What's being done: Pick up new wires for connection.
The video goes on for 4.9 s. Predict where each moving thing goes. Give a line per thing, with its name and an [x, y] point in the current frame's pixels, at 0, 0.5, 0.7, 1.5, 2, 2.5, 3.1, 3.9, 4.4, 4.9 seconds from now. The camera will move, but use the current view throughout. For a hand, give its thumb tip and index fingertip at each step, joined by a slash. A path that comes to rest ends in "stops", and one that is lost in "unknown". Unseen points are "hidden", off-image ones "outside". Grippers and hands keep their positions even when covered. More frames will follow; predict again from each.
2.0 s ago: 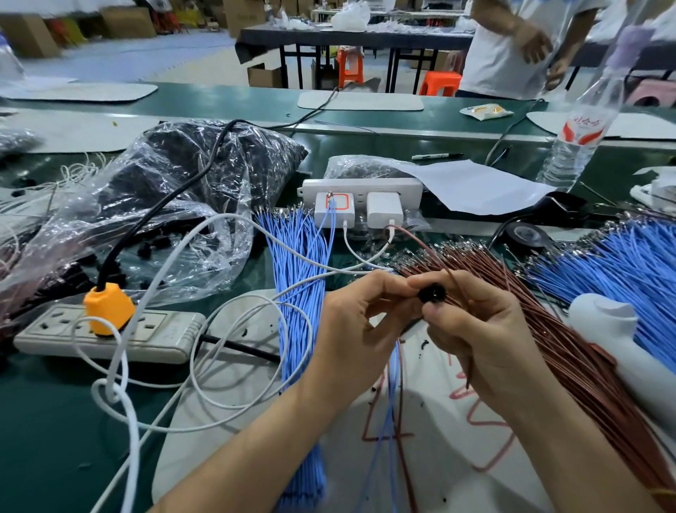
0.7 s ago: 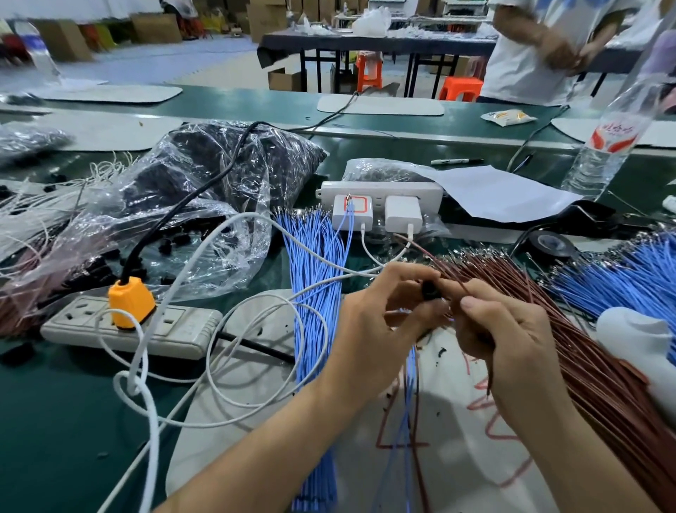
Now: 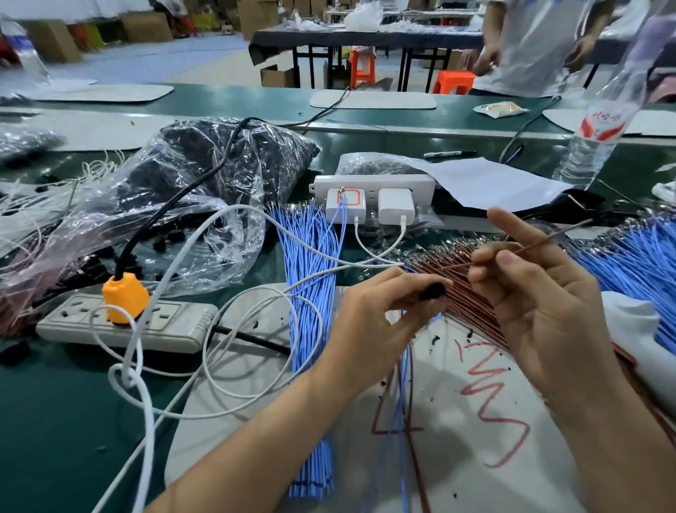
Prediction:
black connector socket with wires: [432, 291] [433, 295] [433, 294] [420, 281] [410, 272] [393, 257] [407, 263] [437, 291] stops
brown wire: [512, 252] [512, 251] [511, 253] [436, 280] [391, 243] [408, 321] [420, 335] [408, 394] [414, 404] [418, 394]
left hand: [436, 301]/[442, 277] [438, 303]/[448, 277] [440, 304]/[448, 279] [432, 292]/[433, 273] [429, 286]/[427, 271] [406, 267]/[407, 254] [418, 274]/[420, 257] [431, 293]/[436, 274] [439, 297]/[435, 278] [435, 295]/[431, 279]
right hand: [502, 255]/[487, 217] [505, 246]/[493, 207] [488, 255]/[481, 213] [418, 305]/[414, 249] [417, 301]/[421, 264] [387, 389]/[391, 388] [402, 340]/[392, 358] [411, 305]/[425, 303] [415, 299]/[426, 300] [418, 298]/[428, 307]

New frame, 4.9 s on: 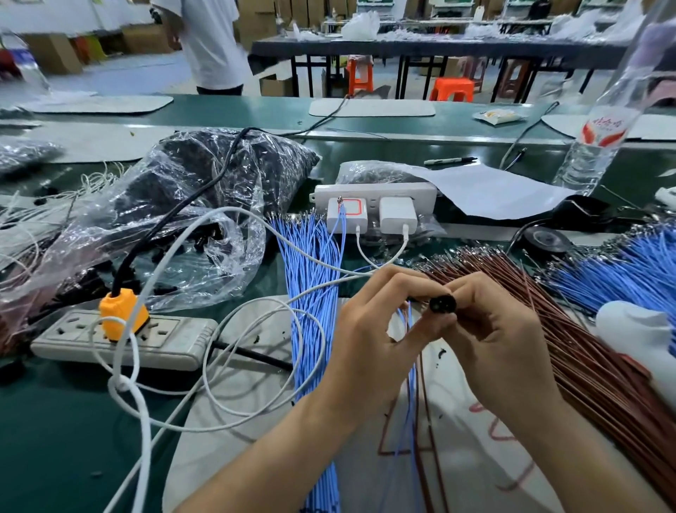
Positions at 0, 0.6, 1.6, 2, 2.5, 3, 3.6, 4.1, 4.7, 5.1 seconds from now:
black connector socket with wires: [443, 304] [444, 308] [437, 310] [447, 312] [434, 298] [429, 296] [426, 306] [432, 310] stops
brown wire: [426, 413] [426, 425] [419, 428] [418, 435] [417, 427] [417, 433] [418, 411] [418, 408] [412, 416] [416, 416]
left hand: [441, 309]/[437, 291] [444, 313]/[440, 296] [442, 314]/[440, 300] [448, 320]/[456, 300] [442, 306]/[447, 292] [441, 307]/[446, 293] [434, 314]/[443, 301] [430, 313]/[448, 297] [446, 319]/[453, 299] [448, 316]/[455, 306]
right hand: [424, 312]/[434, 320] [422, 317]/[447, 322] [417, 325]/[415, 320] [481, 300]/[462, 287] [403, 258]/[402, 256] [443, 236]/[449, 234] [436, 314]/[426, 291] [460, 293]/[451, 278] [447, 302]/[438, 288] [452, 303]/[446, 287]

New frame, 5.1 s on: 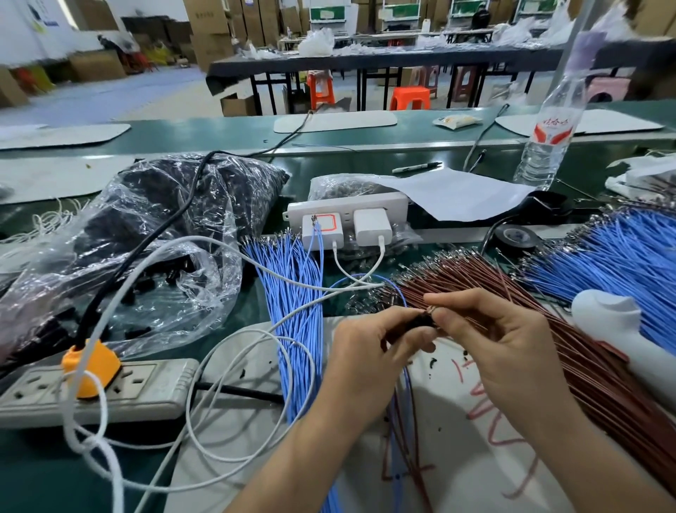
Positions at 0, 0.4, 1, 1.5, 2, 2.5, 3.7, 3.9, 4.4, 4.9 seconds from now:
black connector socket with wires: [419, 322] [427, 329] [435, 335] [415, 317] [422, 321] [423, 332] [433, 327] [431, 320] [452, 303] [538, 282]
brown wire: [412, 434] [412, 437] [414, 434] [413, 445] [413, 437] [412, 451] [412, 439] [411, 425] [413, 430] [420, 435]
small metal contact: [430, 310] [434, 319] [447, 308] [458, 298] [440, 316] hidden hidden hidden hidden hidden
left hand: [431, 327]/[437, 315] [433, 332]/[440, 329] [444, 340]/[445, 346] [424, 319]/[429, 309] [427, 326]/[440, 315] [436, 338]/[424, 321] [459, 336]/[430, 329] [442, 323]/[439, 311] [446, 326]/[437, 287] [426, 316]/[431, 313]
right hand: [434, 314]/[426, 298] [443, 323]/[424, 311] [448, 329]/[431, 326] [468, 296]/[467, 292] [442, 319]/[444, 311] [437, 329]/[435, 324] [446, 317]/[430, 326] [447, 311]/[412, 335] [496, 287]/[429, 304] [564, 255]/[505, 271]

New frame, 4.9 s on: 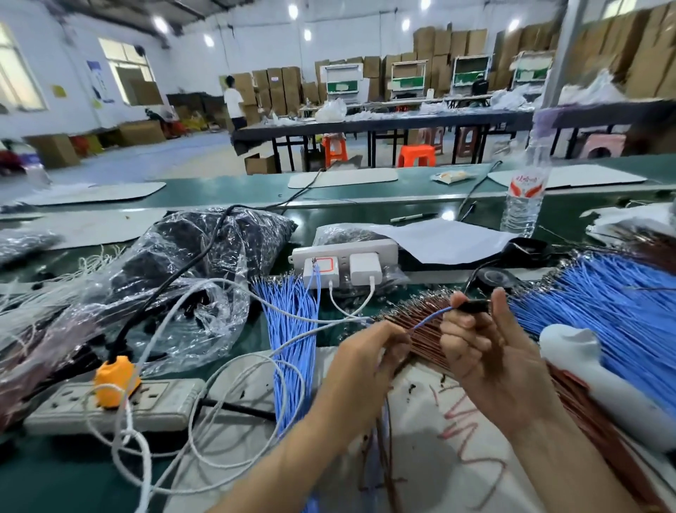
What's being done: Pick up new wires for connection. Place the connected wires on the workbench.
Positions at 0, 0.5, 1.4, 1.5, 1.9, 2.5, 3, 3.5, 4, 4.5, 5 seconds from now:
black connector socket with wires: [474, 307] [543, 322] [374, 338] [376, 337] [386, 339] stops
brown wire: [389, 444] [465, 308] [405, 494] [397, 489] [398, 472] hidden hidden hidden hidden hidden hidden
black connector socket with wires: hidden [300, 407] [321, 362] [353, 340] [362, 343] hidden hidden hidden [372, 338] stops
blue wire: hidden hidden hidden hidden hidden hidden [316, 347] [330, 330] [326, 423] [386, 370] [433, 328]
left hand: [402, 343]/[407, 341] [406, 299]/[409, 303] [332, 357]/[329, 343] [358, 339]/[357, 316] [367, 344]/[366, 325] [293, 386]/[283, 383] [312, 392]/[309, 349] [313, 392]/[324, 384] [157, 334]/[170, 332] unknown
right hand: [497, 286]/[457, 300] [548, 291]/[525, 298] [364, 350]/[374, 313] [366, 348]/[375, 324] [420, 329]/[425, 326] [328, 369]/[333, 375] [314, 366]/[316, 370] [347, 299]/[343, 304] [324, 472]/[322, 508] unknown

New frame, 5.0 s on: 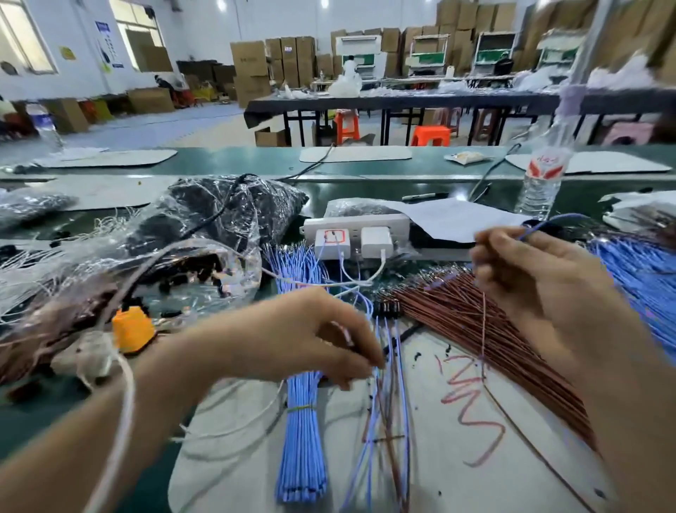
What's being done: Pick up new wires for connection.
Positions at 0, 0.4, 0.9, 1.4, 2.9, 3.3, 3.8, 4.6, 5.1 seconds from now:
blue wire: [445, 294] [478, 269] [474, 271] [474, 266] [481, 279] [437, 252] [414, 303] [416, 294] [357, 296]
black connector socket: hidden [384, 308] [393, 299] [392, 291] [403, 294] [587, 266] [459, 284] [455, 281] [437, 296]

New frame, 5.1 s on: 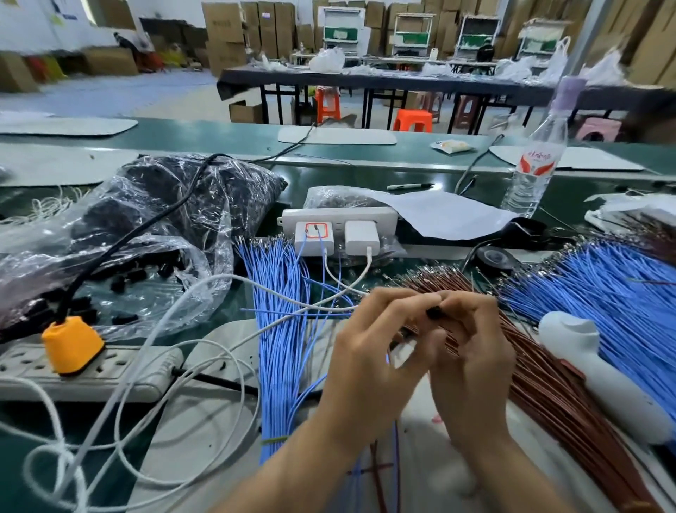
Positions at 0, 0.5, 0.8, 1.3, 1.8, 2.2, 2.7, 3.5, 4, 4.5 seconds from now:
blue wire: [343, 310] [386, 289] [390, 290] [342, 303] [340, 304] [337, 296] [338, 292] [343, 295] [348, 300] [358, 300]
black connector socket: [434, 313] [425, 323] [418, 318] [411, 320] [417, 317] [416, 317] [412, 317] [412, 327] [420, 336] [414, 340]
brown wire: hidden hidden hidden hidden hidden hidden hidden [470, 383] [471, 328] [458, 322]
left hand: [434, 321]/[437, 292] [421, 329]/[430, 305] [411, 323]/[420, 303] [413, 325]/[420, 304] [418, 327]/[423, 304] [416, 324]/[423, 301] [411, 323]/[417, 305] [440, 341]/[416, 322] [443, 347]/[418, 346] [431, 347]/[427, 349]
right hand: [416, 313]/[440, 307] [408, 332]/[428, 302] [408, 331]/[427, 300] [401, 333]/[418, 304] [414, 323]/[416, 311] [413, 319]/[413, 305] [407, 321]/[399, 305] [454, 375]/[476, 393] [505, 284]/[506, 296] [477, 289]/[466, 288]

